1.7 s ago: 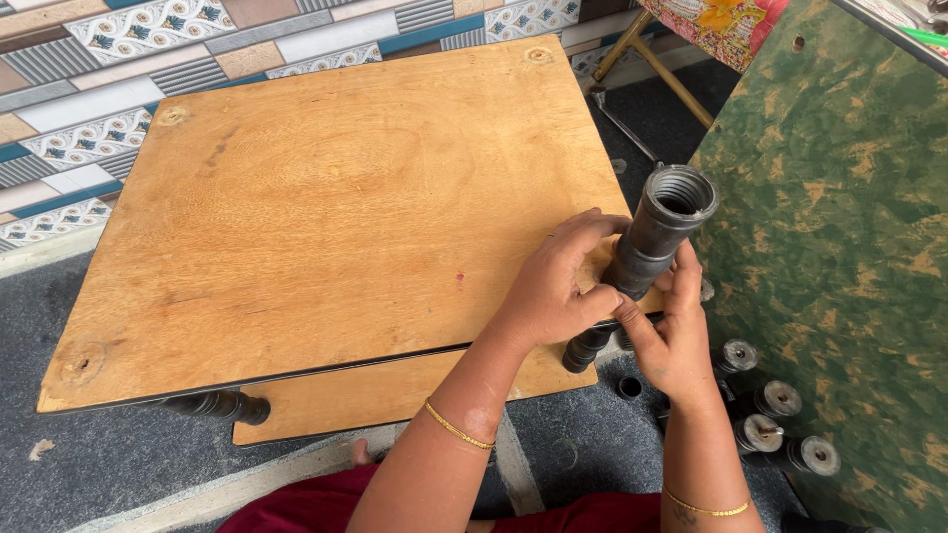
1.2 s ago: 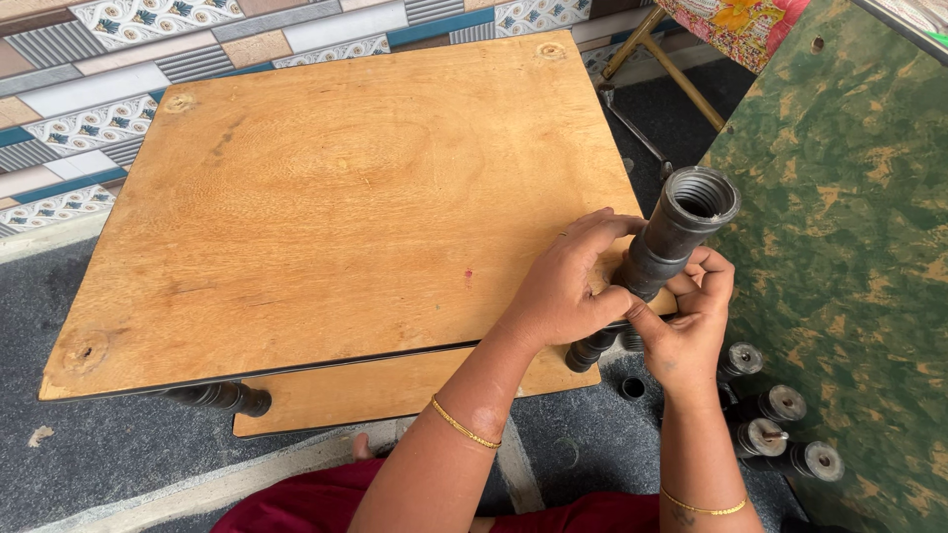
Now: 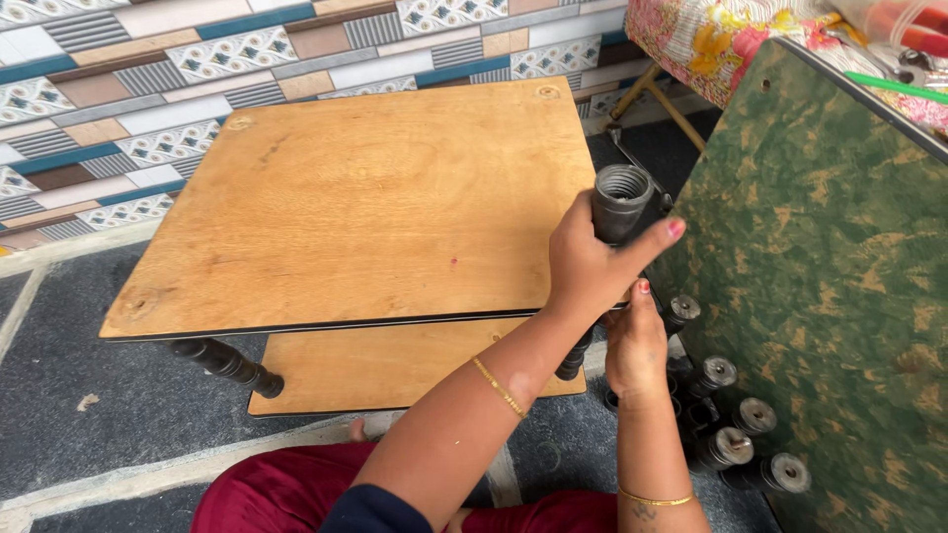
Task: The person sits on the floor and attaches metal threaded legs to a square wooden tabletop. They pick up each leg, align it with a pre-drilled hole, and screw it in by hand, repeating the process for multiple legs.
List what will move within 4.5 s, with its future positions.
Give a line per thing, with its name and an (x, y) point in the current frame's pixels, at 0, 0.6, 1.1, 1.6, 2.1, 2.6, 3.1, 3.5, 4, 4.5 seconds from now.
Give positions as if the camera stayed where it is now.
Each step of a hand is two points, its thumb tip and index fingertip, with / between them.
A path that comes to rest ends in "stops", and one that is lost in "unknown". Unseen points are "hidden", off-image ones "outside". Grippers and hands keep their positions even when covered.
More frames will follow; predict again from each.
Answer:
wooden table with lower shelf: (378, 207) (378, 207) (378, 207) (378, 207) (378, 207) (337, 216) (341, 213) (325, 207) (291, 191) (311, 212)
black threaded table leg: (619, 219) (621, 223) (620, 235) (621, 226) (623, 216) (639, 215) (647, 214) (654, 215) (642, 129) (642, 129)
left hand: (669, 229)/(626, 209) (655, 238)/(639, 212) (638, 266)/(634, 241) (617, 272)/(606, 206) (472, 359)/(467, 349) (605, 298)/(603, 279) (608, 297)/(607, 278) (606, 300)/(607, 282) (298, 317)/(275, 284) (159, 328)/(173, 323)
right hand: (642, 285)/(615, 269) (628, 285)/(617, 262) (625, 289)/(612, 263) (635, 287)/(629, 264) (614, 296)/(634, 264) (586, 276)/(602, 225) (584, 267)/(624, 219) (592, 269)/(629, 227) (618, 285)/(662, 264) (588, 285)/(619, 276)

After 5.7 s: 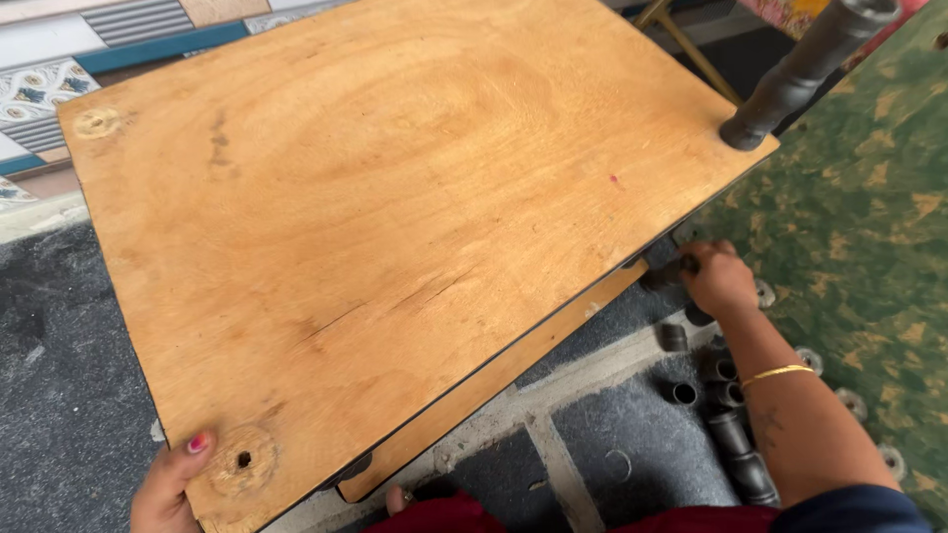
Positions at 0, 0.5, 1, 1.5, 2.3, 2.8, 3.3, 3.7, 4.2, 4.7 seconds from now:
wooden table with lower shelf: (393, 207) (404, 190) (415, 175) (397, 175) (433, 256) (429, 279) (396, 230) (414, 222) (420, 196) (449, 203)
black threaded table leg: (670, 272) (842, 399) (848, 481) stops
right hand: (678, 276)/(686, 242) (865, 421)/(887, 375) (865, 505)/(873, 459) (886, 521)/(925, 456) (488, 397)/(589, 341) (587, 342)/(631, 254) (666, 384)/(660, 327) (561, 412)/(589, 390) (599, 383)/(611, 372) (647, 343)/(657, 325)

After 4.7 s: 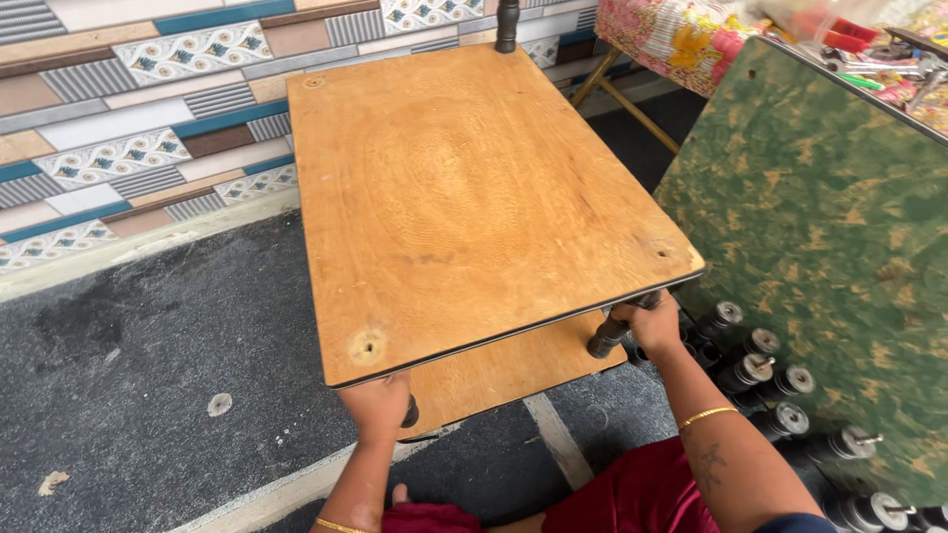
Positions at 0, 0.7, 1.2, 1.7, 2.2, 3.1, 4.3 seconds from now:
black threaded table leg: (717, 323) (717, 323) (717, 323) (717, 323) (723, 321) (743, 280) (847, 290)
left hand: (407, 354)/(383, 340) (387, 349)/(363, 337) (420, 340)/(355, 348) (500, 358)/(455, 344) (532, 348)/(520, 345) (557, 364)/(542, 351) (564, 382)/(551, 360)
right hand: (616, 311)/(623, 297) (783, 372)/(809, 340) (927, 398)/(935, 380) (839, 310)/(840, 294) (726, 321)/(740, 295) (751, 282)/(769, 261) (917, 319)/(925, 305)

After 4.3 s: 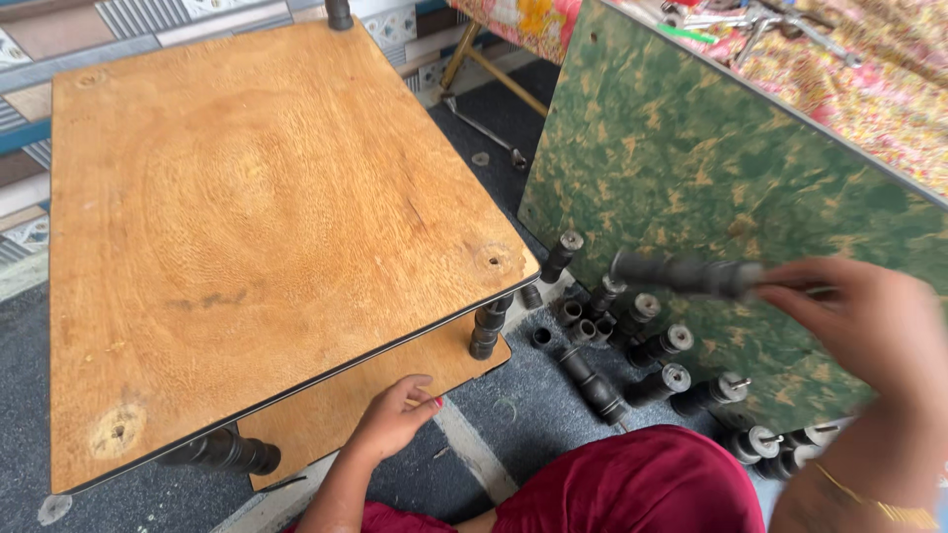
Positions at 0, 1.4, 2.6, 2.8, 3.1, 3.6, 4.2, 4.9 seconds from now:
wooden table with lower shelf: (267, 222) (320, 219) (307, 221) (312, 222) (309, 220) (314, 219) (307, 216) (306, 212)
black threaded table leg: (689, 275) (572, 251) (574, 249) (572, 247) (620, 219) (588, 213) (513, 202) (512, 201)
left hand: (439, 404)/(429, 379) (546, 284)/(532, 274) (495, 281)/(498, 267) (504, 282)/(508, 272) (506, 286)/(502, 269) (507, 290)/(508, 276) stops
right hand: (744, 303)/(753, 285) (549, 272)/(556, 263) (543, 275)/(555, 258) (546, 277)/(556, 261) (588, 241)/(601, 221) (544, 244)/(560, 202) (503, 252)/(491, 203) (505, 253)/(493, 215)

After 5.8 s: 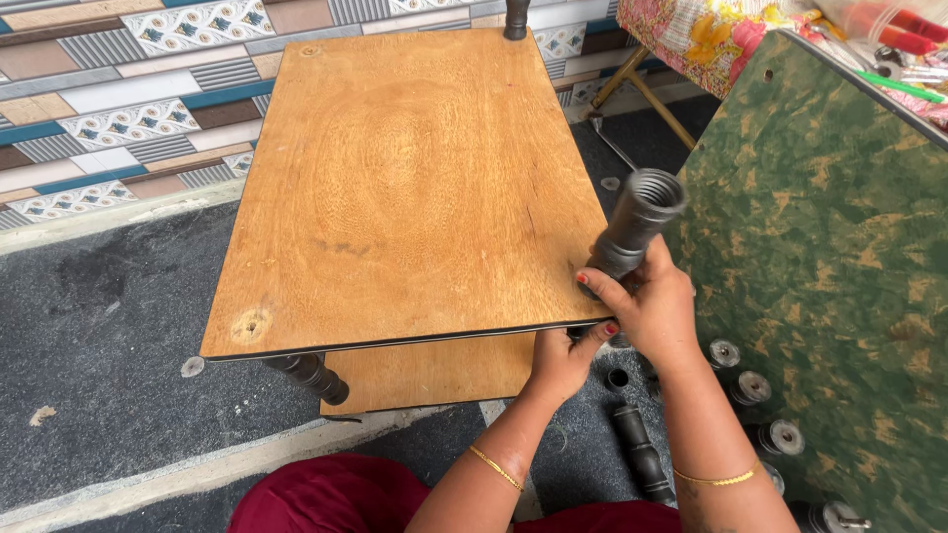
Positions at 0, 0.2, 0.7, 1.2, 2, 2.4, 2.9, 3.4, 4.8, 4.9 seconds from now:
left hand: (613, 325)/(605, 307) (609, 327)/(597, 306) (600, 250)/(584, 232) (591, 229)/(584, 216) (617, 256)/(598, 229) (607, 246)/(594, 226) (603, 242)/(593, 225) (602, 242)/(594, 225) (589, 234)/(588, 224) (589, 234)/(588, 223)
right hand: (582, 278)/(615, 240) (586, 294)/(606, 241) (593, 300)/(615, 253) (580, 300)/(618, 275) (588, 299)/(632, 240) (584, 302)/(639, 236) (585, 308)/(640, 235) (582, 300)/(640, 239) (585, 305)/(638, 228) (581, 302)/(644, 237)

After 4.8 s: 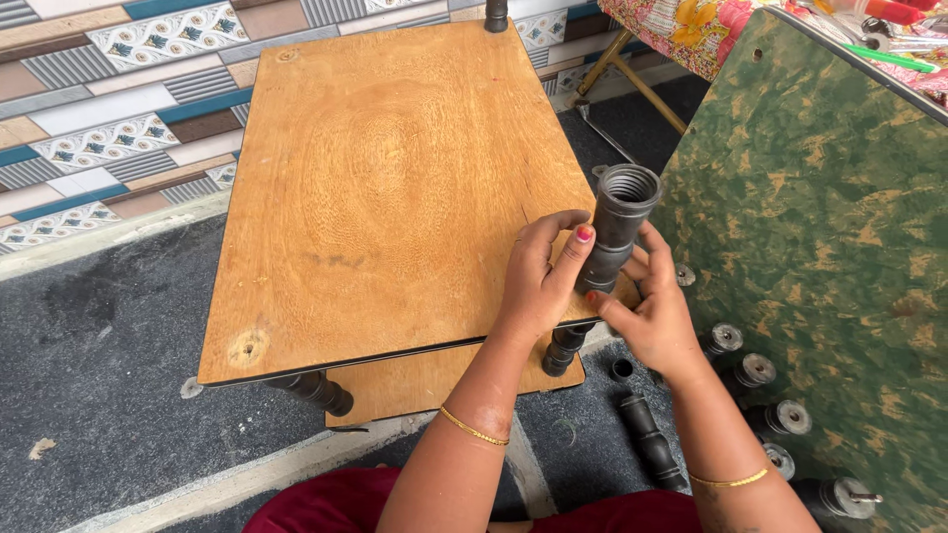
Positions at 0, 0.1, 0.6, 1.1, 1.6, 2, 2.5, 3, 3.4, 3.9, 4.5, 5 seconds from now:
right hand: (586, 301)/(636, 220) (581, 298)/(643, 228) (582, 300)/(638, 227) (586, 302)/(635, 226) (579, 295)/(640, 231) (579, 295)/(641, 237) (581, 299)/(633, 232) (587, 293)/(625, 235) (585, 296)/(629, 234) (586, 297)/(637, 240) (586, 295)/(635, 248) (589, 303)/(637, 235)

